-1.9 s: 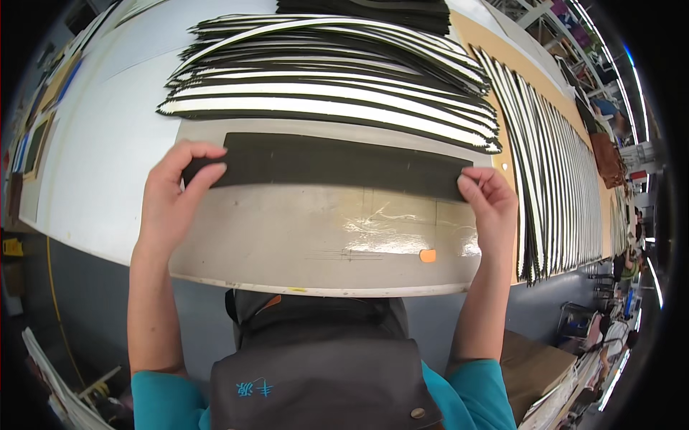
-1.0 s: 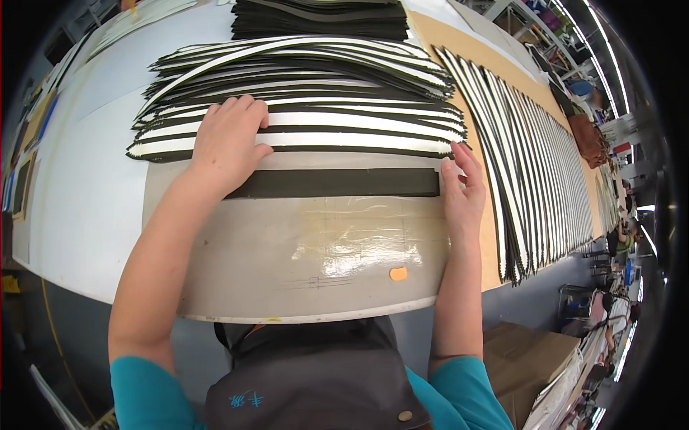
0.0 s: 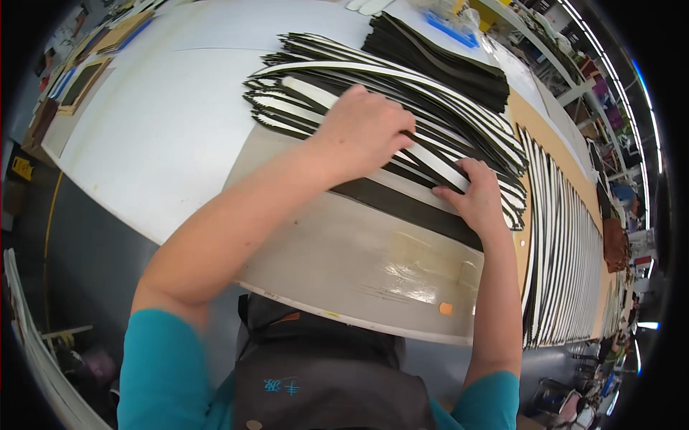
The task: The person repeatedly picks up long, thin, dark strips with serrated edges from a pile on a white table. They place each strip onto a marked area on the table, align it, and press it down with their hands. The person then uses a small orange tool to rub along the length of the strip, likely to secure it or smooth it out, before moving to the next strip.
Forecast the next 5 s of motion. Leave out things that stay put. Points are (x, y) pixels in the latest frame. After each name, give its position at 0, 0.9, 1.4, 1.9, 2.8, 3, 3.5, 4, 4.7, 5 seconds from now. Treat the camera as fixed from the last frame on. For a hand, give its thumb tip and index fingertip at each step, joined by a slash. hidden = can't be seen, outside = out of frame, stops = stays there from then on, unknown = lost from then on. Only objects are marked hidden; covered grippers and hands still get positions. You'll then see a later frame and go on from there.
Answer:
bunch of plain dark rectangular strips: (388, 200) (388, 200) (405, 211) (413, 218) (401, 191) (413, 201) (392, 200) (383, 197) (394, 211) (390, 216)
dark pointed strip with white center: (409, 145) (382, 243) (396, 248) (362, 239) stops
left hand: (408, 143)/(401, 136) (294, 190)/(291, 185) (350, 236)/(358, 231) (410, 237)/(433, 211) (399, 207)/(445, 180) (393, 206)/(428, 180) (320, 187)/(349, 146) (330, 151)/(340, 135) (319, 199)/(330, 166) (318, 203)/(322, 175)
right hand: (442, 192)/(457, 168) (484, 295)/(498, 280) (465, 302)/(479, 288) (501, 248)/(498, 215) (490, 253)/(499, 221) (491, 256)/(499, 224) (473, 258)/(479, 227) (476, 259)/(489, 219) (473, 261)/(480, 234) (478, 264)/(486, 243)

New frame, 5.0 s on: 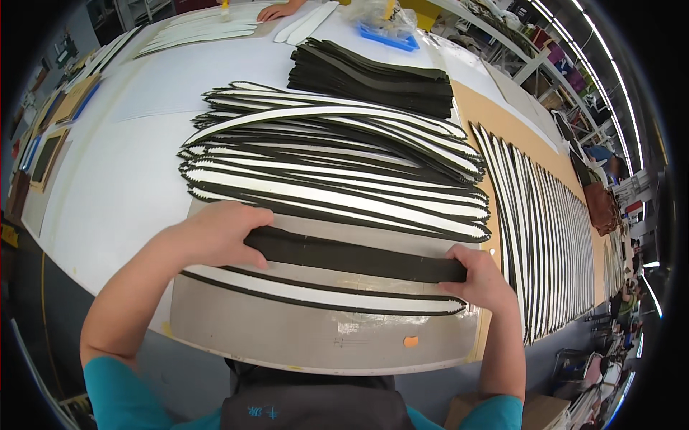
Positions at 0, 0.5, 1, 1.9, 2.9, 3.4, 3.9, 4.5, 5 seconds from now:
bunch of plain dark rectangular strips: (342, 257) (374, 98) (362, 99) (368, 93) (368, 90) (360, 92) (359, 87) hidden hidden
dark pointed strip with white center: (307, 296) (307, 296) (307, 296) (307, 296) (307, 296) (307, 296) (307, 296) (307, 296) (343, 296)
left hand: (261, 266)/(261, 236) (312, 69)/(303, 64) (304, 81)/(281, 62) (306, 86)/(332, 82) (321, 86)/(323, 88) (303, 122)/(321, 122) (293, 133)/(314, 108) (309, 348)/(321, 341) (330, 339)/(344, 329)
right hand: (443, 287)/(448, 265) (445, 120)/(445, 95) (426, 119)/(424, 89) (418, 116)/(398, 98) (420, 109)/(396, 90) (417, 111)/(397, 86) (415, 240)/(397, 214) outside (459, 330)/(469, 314)

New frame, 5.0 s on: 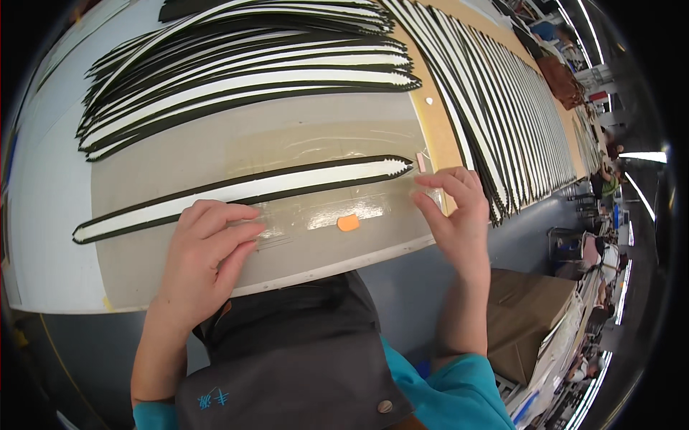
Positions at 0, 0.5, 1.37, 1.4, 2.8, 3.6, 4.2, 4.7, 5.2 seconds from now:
dark pointed strip with white center: (245, 190) (275, 188) (264, 191) (265, 191) (232, 194) (213, 190) (217, 197) (208, 198) (211, 199)
left hand: (246, 247)/(256, 230) (275, 229)/(289, 196) (307, 199)/(332, 178) (309, 199)/(336, 177) (331, 193)/(336, 164) (300, 190)/(310, 170) (291, 199)/(304, 175) (287, 195)/(301, 175) (283, 201)/(297, 178)
right hand: (417, 201)/(422, 178) (394, 204)/(407, 167) (403, 201)/(410, 169) (403, 201)/(410, 169) (360, 174)/(353, 162) (367, 201)/(344, 174) (376, 205)/(339, 180) (375, 202)/(341, 182) (365, 199)/(336, 188)

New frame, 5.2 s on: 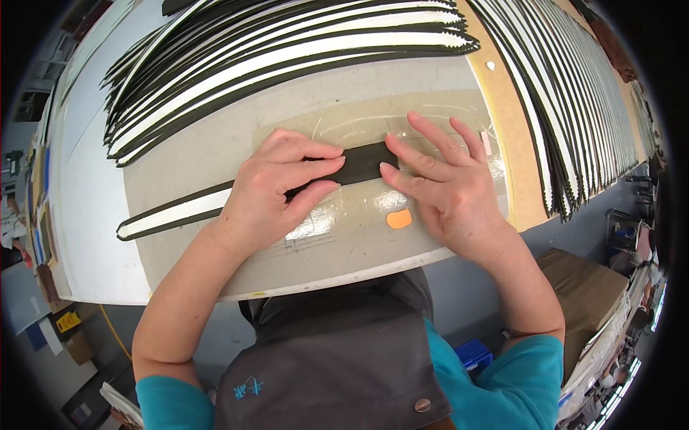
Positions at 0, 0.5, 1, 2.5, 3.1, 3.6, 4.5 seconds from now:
left hand: (326, 189)/(340, 164) (312, 190)/(321, 163) (314, 190)/(327, 170) (303, 204)/(324, 178) (303, 196)/(319, 175) (298, 203)/(317, 181) (294, 210)/(308, 183)
right hand: (422, 183)/(387, 173) (423, 182)/(391, 171) (422, 179)/(388, 165) (395, 203)/(389, 183) (386, 204)/(388, 156) (399, 199)/(395, 165) (409, 189)/(401, 164)

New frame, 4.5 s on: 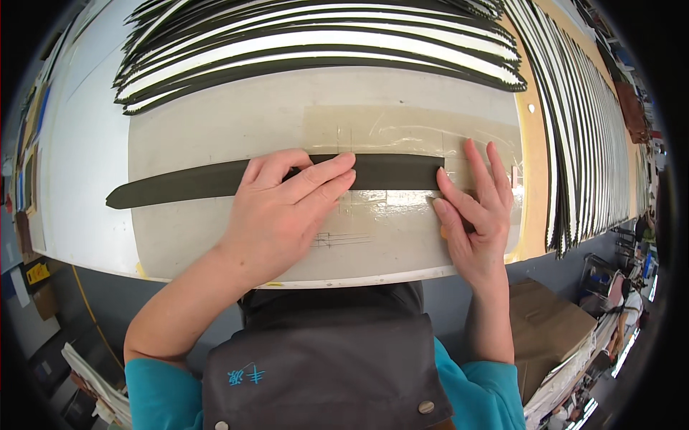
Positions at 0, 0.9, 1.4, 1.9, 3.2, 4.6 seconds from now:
dark pointed strip with white center: (264, 175) (262, 170) (242, 170) (247, 170) (248, 173) (298, 182)
small flat orange tool: (445, 231) (451, 228) (351, 158) (355, 155) (355, 158) hidden
left hand: (324, 200)/(347, 177) (328, 201)/(350, 174) (345, 208)/(357, 178) (344, 207)/(357, 178) (333, 198)/(351, 177) (317, 181)/(336, 134)
right hand: (437, 203)/(437, 177) (450, 226)/(464, 219) (375, 138)/(380, 140) (381, 136)/(388, 139) (378, 142)/(381, 144) (435, 186)/(448, 153)

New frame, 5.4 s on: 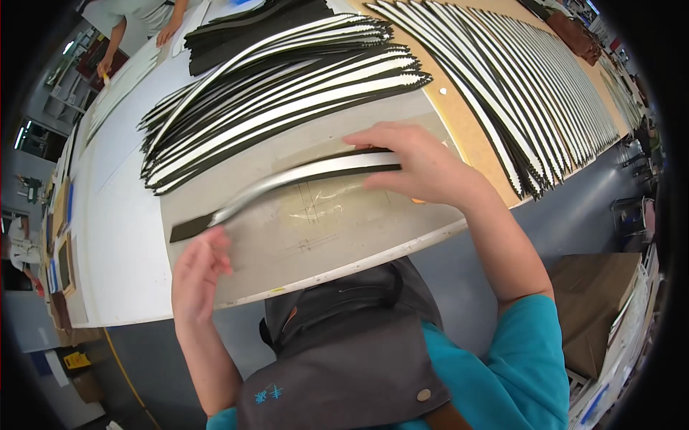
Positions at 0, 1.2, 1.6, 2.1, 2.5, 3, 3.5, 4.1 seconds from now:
dark pointed strip with white center: (291, 175) (333, 188) (320, 197) (307, 202) (306, 202) (304, 202) (298, 204) (283, 208)
left hand: (204, 246)/(216, 233) (342, 221)/(348, 184) (340, 202)/(361, 176) (350, 197)/(369, 177) (353, 197)/(370, 178) (351, 196)/(371, 179) (357, 194)/(377, 179) (361, 185)/(355, 161)
right hand: (373, 173)/(353, 136) (428, 190)/(432, 160) (437, 184)/(434, 157) (436, 171)/(439, 145) (434, 170)/(439, 146) (431, 164)/(436, 138) (389, 164)/(388, 161) (408, 189)/(379, 167)

